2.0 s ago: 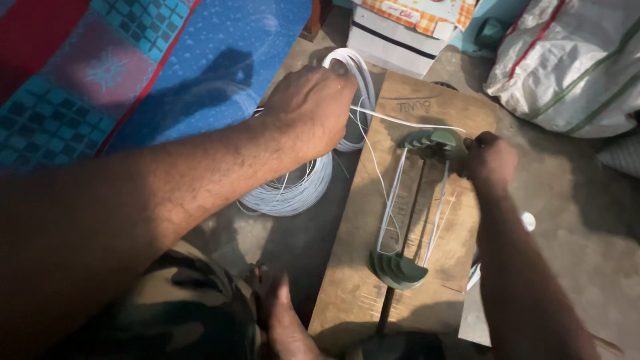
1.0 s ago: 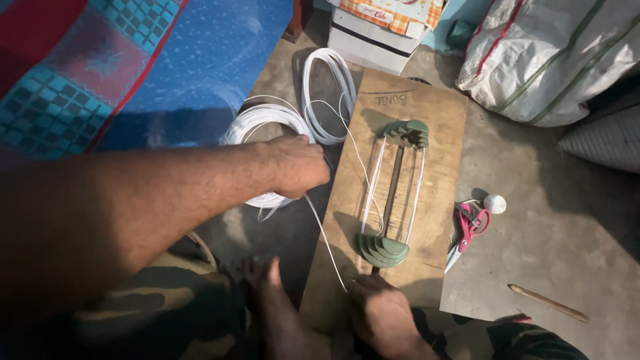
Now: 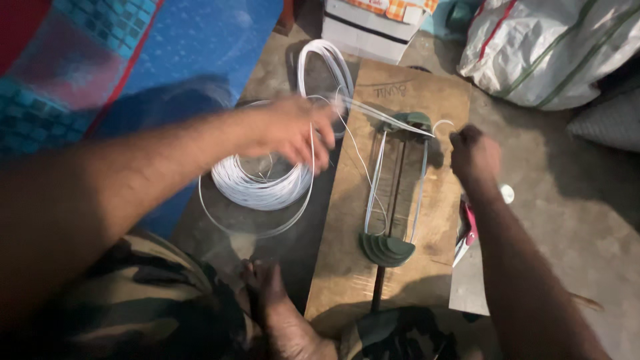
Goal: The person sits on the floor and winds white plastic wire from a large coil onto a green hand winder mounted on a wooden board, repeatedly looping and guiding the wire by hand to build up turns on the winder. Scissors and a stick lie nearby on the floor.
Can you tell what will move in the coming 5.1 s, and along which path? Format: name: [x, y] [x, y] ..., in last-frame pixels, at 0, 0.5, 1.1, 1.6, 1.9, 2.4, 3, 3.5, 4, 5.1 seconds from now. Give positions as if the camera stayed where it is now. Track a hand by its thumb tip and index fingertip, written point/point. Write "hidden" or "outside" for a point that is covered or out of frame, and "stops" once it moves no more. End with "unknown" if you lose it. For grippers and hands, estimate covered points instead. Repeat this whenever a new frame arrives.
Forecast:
white plastic wire strand: [385, 116] [365, 111] [362, 241] [429, 151] [420, 129] [403, 120] [370, 179] [381, 206] [414, 136] [293, 231]
left hand: [337, 105]/[329, 144] [335, 158]/[314, 166] [356, 174]/[366, 176] [380, 118]/[365, 112] [356, 164]/[351, 153] [369, 187]/[369, 190] [357, 168]/[356, 165] [389, 147]/[374, 135] [348, 142]/[338, 138] [301, 203]/[301, 204]
right hand: [452, 134]/[456, 139] [393, 111]/[399, 107] [371, 316]/[368, 295] [441, 225]/[442, 233] [479, 145]/[487, 149] [424, 125]/[424, 117] [377, 201]/[375, 198] [405, 302]/[408, 301] [469, 174]/[478, 179] [359, 315]/[357, 297]

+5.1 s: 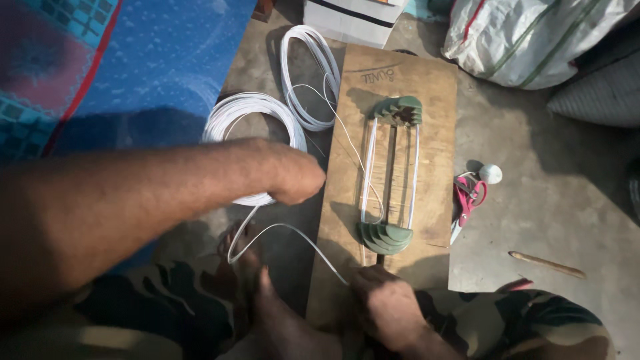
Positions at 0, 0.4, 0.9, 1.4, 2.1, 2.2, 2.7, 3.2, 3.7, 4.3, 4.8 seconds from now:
white plastic wire strand: [285, 226] [369, 205] [378, 105] [350, 107] [362, 215] [329, 182] [389, 120] [351, 105] [333, 192] [359, 163] [394, 157]
left hand: [291, 196]/[291, 197] [344, 143]/[315, 130] [347, 105]/[338, 101] [321, 114]/[321, 104] [312, 165]/[313, 163] [299, 166]/[300, 164] [312, 105]/[298, 84] [330, 91]/[320, 83] [348, 121]/[341, 109] [280, 167]/[295, 158] [343, 176]/[326, 168]
right hand: [358, 306]/[355, 288] [448, 225]/[446, 233] [418, 99]/[422, 101] [374, 92]/[385, 89] [385, 279]/[388, 273] [409, 264]/[414, 261] [471, 140]/[478, 143] [375, 88]/[388, 85] [357, 288]/[345, 266] [432, 206]/[437, 214] [440, 192]/[442, 197]

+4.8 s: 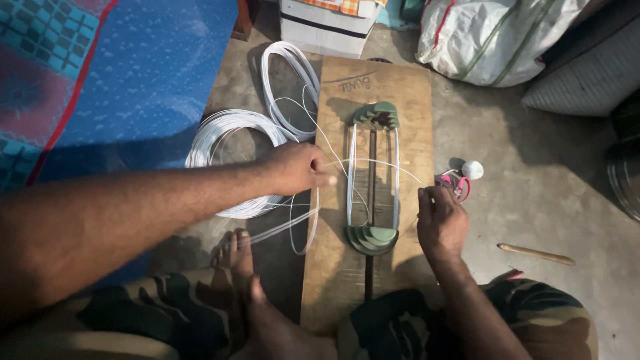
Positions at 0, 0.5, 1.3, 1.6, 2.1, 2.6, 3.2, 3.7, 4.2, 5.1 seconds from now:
white plastic wire strand: [375, 161] [362, 146] [353, 106] [333, 83] [307, 81] [335, 89] [341, 78] [320, 82] [281, 81] [281, 180]
left hand: [328, 183]/[312, 176] [305, 191]/[306, 192] [287, 207]/[295, 203] [275, 172]/[272, 169] [211, 96]/[218, 92] [296, 71]/[295, 66] [297, 61]/[297, 42] [269, 58]/[272, 54] [212, 16]/[223, 34] [289, 111]/[290, 122]
right hand: [422, 191]/[424, 195] [425, 190]/[427, 195] [444, 133]/[449, 139] [420, 102]/[429, 104] [383, 101]/[387, 108] [373, 97]/[373, 106] [370, 94]/[379, 102] [383, 84]/[387, 100] [369, 101]/[367, 102] [326, 204]/[330, 202]

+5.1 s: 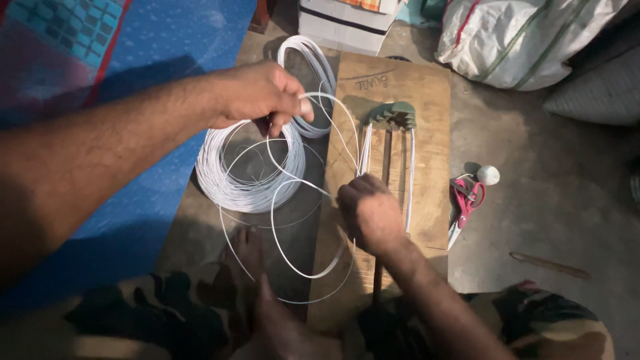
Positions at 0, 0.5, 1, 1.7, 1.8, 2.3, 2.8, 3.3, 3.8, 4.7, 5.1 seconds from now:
white plastic wire strand: [295, 178] [282, 161] [329, 171] [299, 226] [292, 230] [253, 137] [293, 157] [303, 170] [295, 167] [444, 147] [428, 170]
left hand: [308, 107]/[307, 119] [273, 61]/[275, 67] [261, 39]/[270, 54] [309, 199]/[312, 193] [310, 173]/[310, 171] [258, 251]/[253, 231] [252, 48]/[261, 6] [216, 90]/[209, 86] [232, 4]/[233, 23] [343, 82]/[317, 61] [406, 217]/[403, 205]
right hand: [340, 204]/[344, 203] [322, 212]/[322, 200] [343, 211]/[340, 212] [328, 215]/[328, 213] [330, 221]/[331, 213] [329, 242]/[332, 236] [331, 265]/[334, 256] [350, 271]/[357, 261] [358, 283]/[359, 273] [416, 235]/[415, 232] [411, 233]/[411, 229]

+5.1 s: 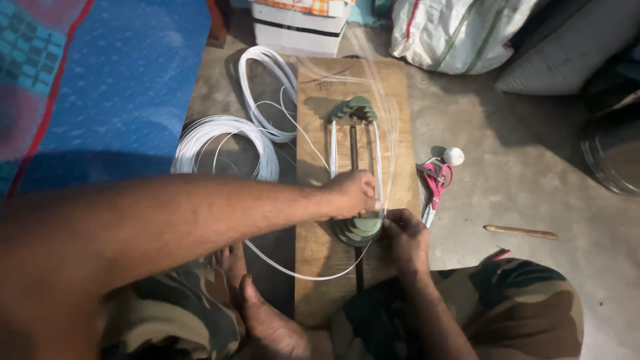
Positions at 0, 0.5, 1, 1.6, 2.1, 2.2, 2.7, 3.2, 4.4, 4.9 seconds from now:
white plastic wire strand: [390, 160] [389, 157] [381, 117] [388, 143] [410, 154] [403, 159] [337, 121] [348, 106] [304, 111] [301, 114]
left hand: [376, 206]/[372, 195] [404, 149]/[397, 162] outside/[356, 4] [396, 173]/[422, 130] [424, 177]/[416, 187] [417, 181]/[412, 188] [278, 182]/[286, 186] [309, 143]/[309, 150] [288, 103]/[268, 94] [280, 109]/[276, 106]
right hand: [384, 220]/[383, 217] [385, 223]/[385, 221] [386, 222]/[385, 220] [388, 220]/[384, 214] [393, 221]/[393, 216] [392, 221]/[393, 216] [401, 183]/[402, 182] [387, 99]/[390, 96] [314, 110]/[315, 104] [311, 117]/[316, 113]

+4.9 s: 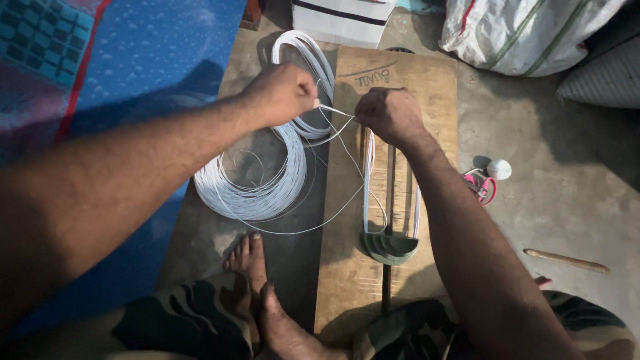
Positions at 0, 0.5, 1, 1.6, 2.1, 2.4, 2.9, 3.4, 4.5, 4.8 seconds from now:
white plastic wire strand: [337, 111] [332, 93] [322, 123] [316, 127] [315, 102] [332, 142] [333, 198] [387, 139] [312, 155] [332, 211]
left hand: [314, 104]/[310, 100] [270, 142]/[294, 122] [289, 105]/[303, 98] [276, 148]/[267, 144] [286, 86]/[278, 58] [300, 106]/[286, 86] [343, 73]/[343, 102] [340, 189]/[331, 188] [316, 82]/[319, 74] [341, 105]/[325, 134]
right hand: [349, 116]/[354, 111] [354, 114]/[360, 108] [351, 120]/[354, 118] [356, 128]/[358, 123] [358, 133]/[363, 131] [344, 212]/[346, 208] [386, 288]/[389, 284] [446, 206]/[448, 210] [364, 227]/[357, 216] [397, 311]/[396, 295]

